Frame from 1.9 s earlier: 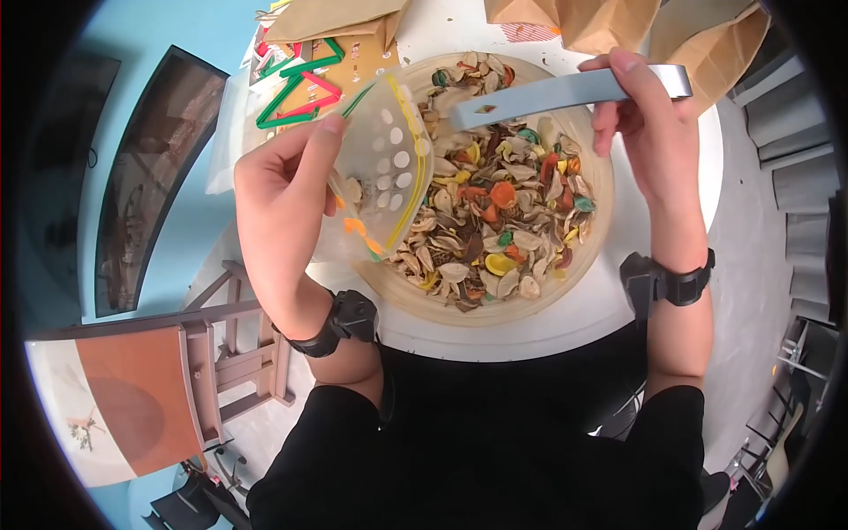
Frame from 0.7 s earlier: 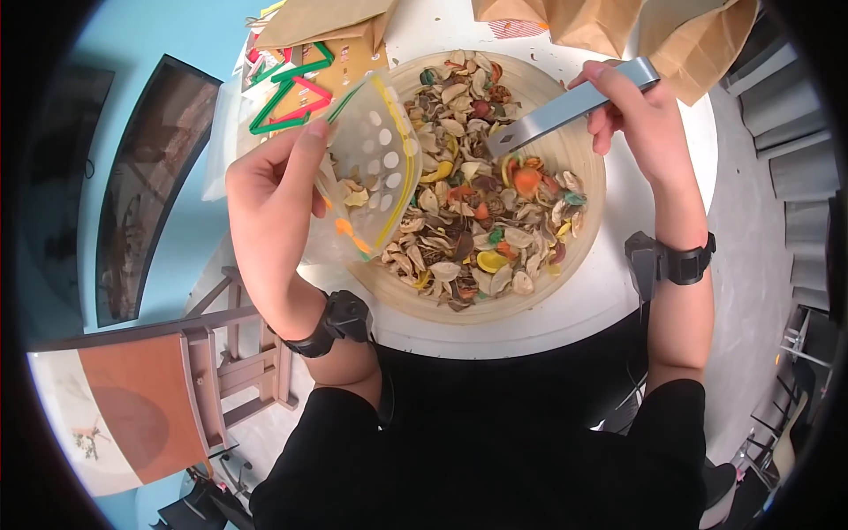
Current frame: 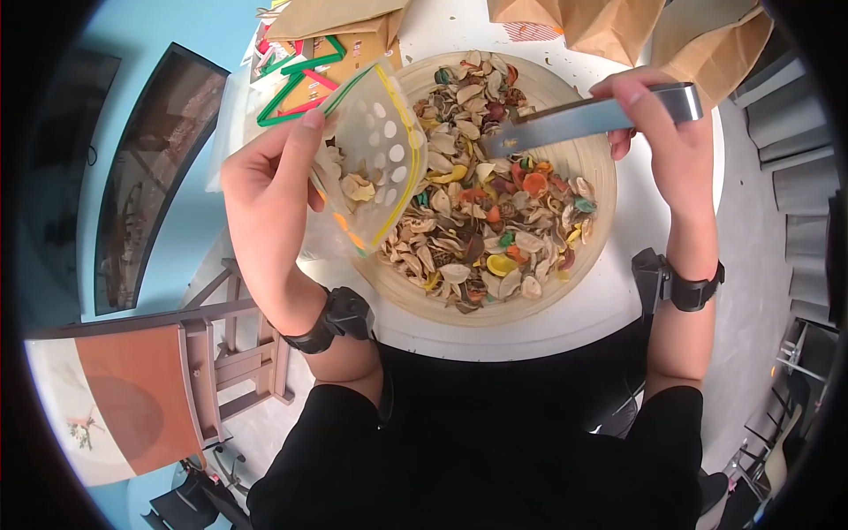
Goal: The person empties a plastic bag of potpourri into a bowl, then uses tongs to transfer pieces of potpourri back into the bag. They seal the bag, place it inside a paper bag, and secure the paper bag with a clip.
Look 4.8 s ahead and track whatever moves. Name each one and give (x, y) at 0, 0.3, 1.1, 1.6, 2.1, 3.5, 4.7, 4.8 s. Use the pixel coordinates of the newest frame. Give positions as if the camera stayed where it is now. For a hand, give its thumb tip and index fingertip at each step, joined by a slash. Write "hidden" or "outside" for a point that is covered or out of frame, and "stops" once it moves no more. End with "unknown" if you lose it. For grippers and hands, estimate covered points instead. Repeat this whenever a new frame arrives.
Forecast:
clear plastic zip bag with dots: (364, 162) (368, 163) (361, 159) (369, 162) (368, 163) (364, 167) (318, 173) (315, 176)
metal tongs: (594, 118) (577, 131) (589, 61) (565, 100) (559, 78) (530, 82) (534, 197) (561, 218)
left hand: (314, 114)/(329, 126) (325, 117)/(338, 130) (310, 114)/(325, 125) (324, 117)/(338, 128) (324, 118)/(339, 127) (303, 115)/(323, 125) (227, 135)/(252, 137) (226, 136)/(254, 138)
right hand: (618, 83)/(599, 88) (580, 108)/(575, 113) (619, 48)/(605, 48) (584, 77)/(571, 85) (618, 52)/(580, 56) (624, 44)/(548, 47) (550, 228)/(529, 178) (558, 255)/(545, 199)

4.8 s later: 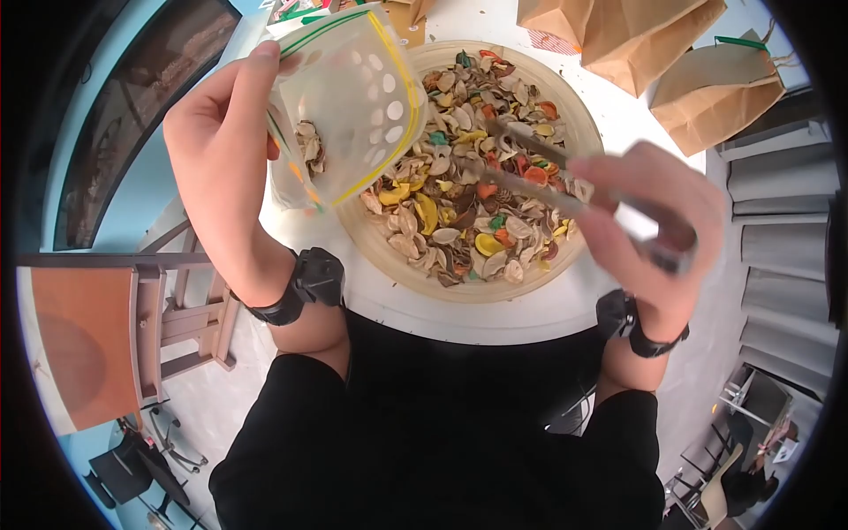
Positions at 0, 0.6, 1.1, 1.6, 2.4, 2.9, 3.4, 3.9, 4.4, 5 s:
clear plastic zip bag with dots: (342, 111) (346, 116) (397, 114) (407, 121) (405, 118) stops
metal tongs: (583, 193) (597, 130) (601, 121) (603, 116) (613, 117) (582, 129) (577, 101) (600, 111) (577, 122) (591, 103)
left hand: (269, 43)/(289, 59) (294, 46)/(312, 62) (365, 46)/(369, 67) (385, 57)/(385, 74) (380, 54)/(383, 74) (379, 54)/(379, 79) (380, 54)/(379, 84) (376, 51)/(376, 78) stops
right hand: (574, 227)/(573, 174) (629, 109)/(620, 103) (633, 97)/(614, 108) (645, 100)/(621, 100) (648, 93)/(640, 122) (604, 106)/(610, 144) (625, 97)/(607, 115) (632, 92)/(628, 122) (597, 103)/(599, 134) (646, 95)/(631, 118)

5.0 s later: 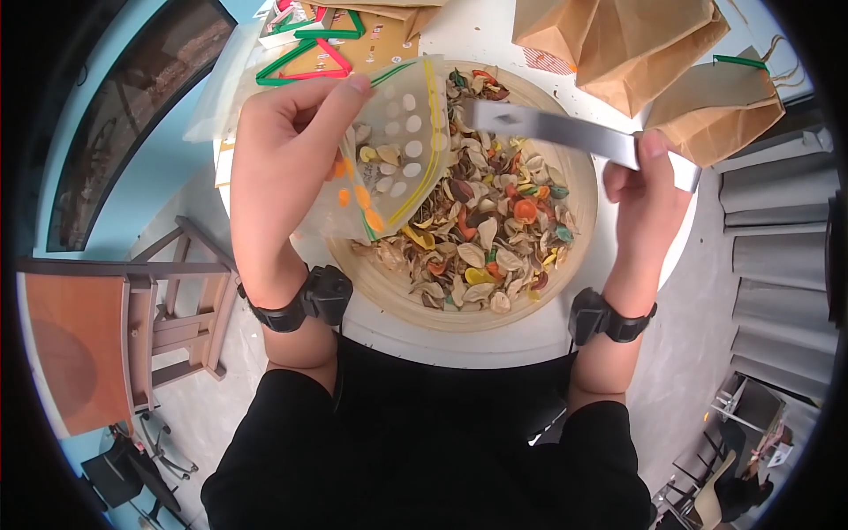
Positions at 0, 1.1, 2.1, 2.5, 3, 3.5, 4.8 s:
clear plastic zip bag with dots: (387, 151) (380, 149) (386, 151) (384, 154) (370, 139) (373, 140) (376, 146)
metal tongs: (586, 135) (592, 120) (567, 145) (542, 152) (556, 209) (604, 143) (601, 131)
left hand: (363, 80)/(363, 110) (353, 77)/(356, 106) (358, 82)/(365, 98) (359, 83)/(364, 100) (331, 73)/(340, 92) (337, 74)/(344, 88) (345, 75)/(354, 92)
right hand: (643, 128)/(625, 150) (638, 134)/(623, 146) (590, 132)/(588, 162) (592, 150)/(580, 168) (564, 206)/(574, 210) (638, 125)/(627, 154) (635, 117)/(624, 143)

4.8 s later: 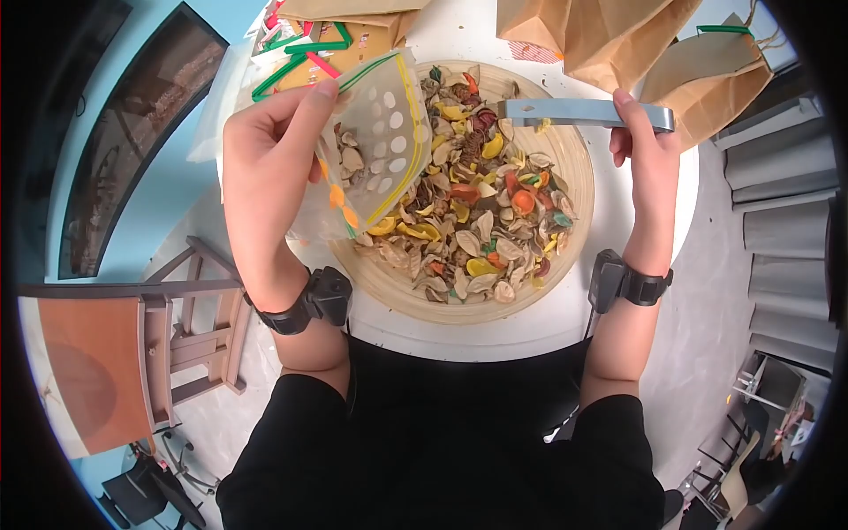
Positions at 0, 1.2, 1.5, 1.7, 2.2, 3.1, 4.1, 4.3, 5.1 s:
clear plastic zip bag with dots: (366, 148) (349, 146) (269, 149) (207, 154) (295, 152) (341, 155) stops
metal tongs: (588, 113) (563, 81) (498, 156) (488, 169) (589, 115) (545, 114) (550, 122) (561, 108) (551, 181)
left hand: (330, 84)/(341, 100) (301, 86)/(318, 102) (158, 135)/(178, 123) (100, 180)/(114, 157) (225, 112)/(231, 114) (312, 104)/(317, 109) (301, 98)/(309, 109) stops
right hand: (620, 95)/(613, 122) (645, 101)/(608, 103) (504, 166)/(526, 153) (493, 194)/(516, 175) (614, 101)/(616, 133) (590, 98)/(579, 129) (575, 105)/(573, 130) (602, 94)/(588, 112) (555, 177)/(573, 185)

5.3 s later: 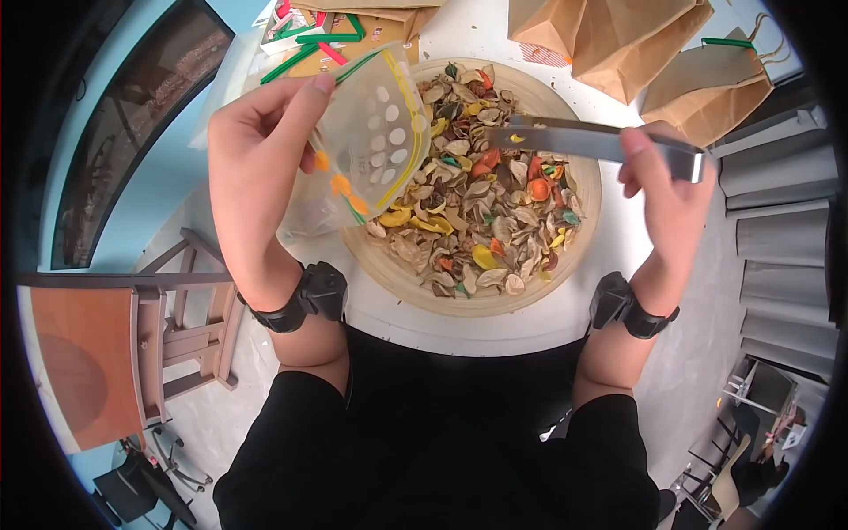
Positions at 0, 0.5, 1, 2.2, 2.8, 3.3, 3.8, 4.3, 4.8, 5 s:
clear plastic zip bag with dots: (360, 140) (359, 142) (361, 144) (365, 144) (362, 147) (261, 168) (238, 194) (249, 187) (267, 199) (272, 192)
metal tongs: (596, 142) (578, 134) (570, 111) (561, 132) (524, 120) (450, 136) (516, 147) (603, 213) (589, 230) (661, 185)
left hand: (327, 80)/(331, 97) (326, 80)/(330, 94) (333, 85)/(335, 94) (334, 81)/(337, 89) (330, 81)/(333, 90) (162, 132)/(177, 113) (169, 142)/(186, 138) (171, 133)/(191, 132) (200, 135)/(220, 142) (210, 127)/(233, 134)
right hand: (621, 132)/(623, 149) (608, 114)/(607, 143) (619, 97)/(605, 126) (585, 112)/(589, 139) (585, 106)/(567, 126) (432, 163)/(445, 117) (519, 170)/(531, 128) (624, 237)/(633, 210) (617, 240)/(623, 226) (697, 178)/(680, 186)

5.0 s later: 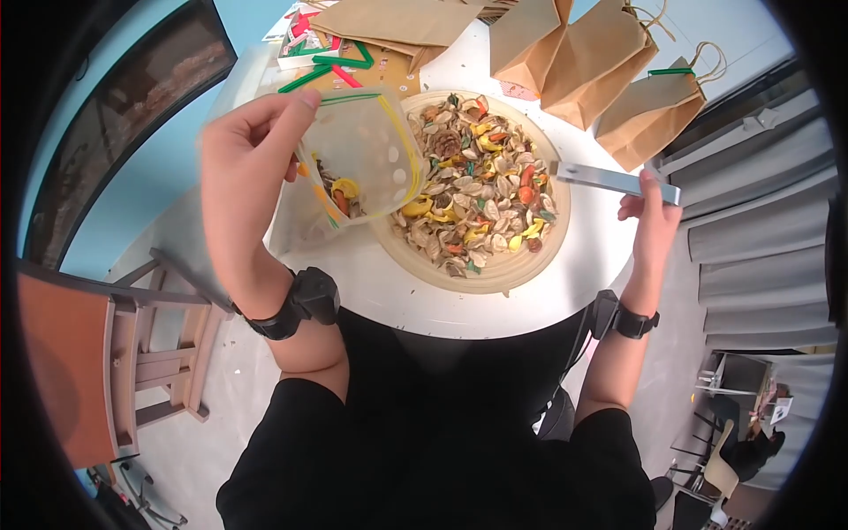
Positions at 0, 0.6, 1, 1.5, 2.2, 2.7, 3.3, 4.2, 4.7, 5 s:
clear plastic zip bag with dots: (350, 164) (368, 163) (380, 157) (380, 146) (409, 150) (403, 155) stops
metal tongs: (617, 182) (548, 174) (554, 126) (578, 123) (552, 148) (552, 144) (587, 142) (513, 146) (559, 146) (527, 155)
left hand: (312, 96)/(315, 112) (352, 90)/(348, 112) (373, 87)/(363, 114) (357, 76)/(350, 100) (391, 83)/(383, 97) (392, 85)/(383, 103) (395, 86)/(389, 99) (395, 85)/(389, 99) (400, 86)/(387, 106) (397, 86)/(384, 108)
right hand: (644, 172)/(632, 181) (570, 158)/(561, 171) (598, 117)/(575, 124) (604, 110)/(593, 121) (567, 134)/(562, 145) (583, 128)/(569, 133) (616, 127)/(605, 133) (546, 138)/(530, 147) (584, 128)/(578, 144) (547, 137)/(540, 148)

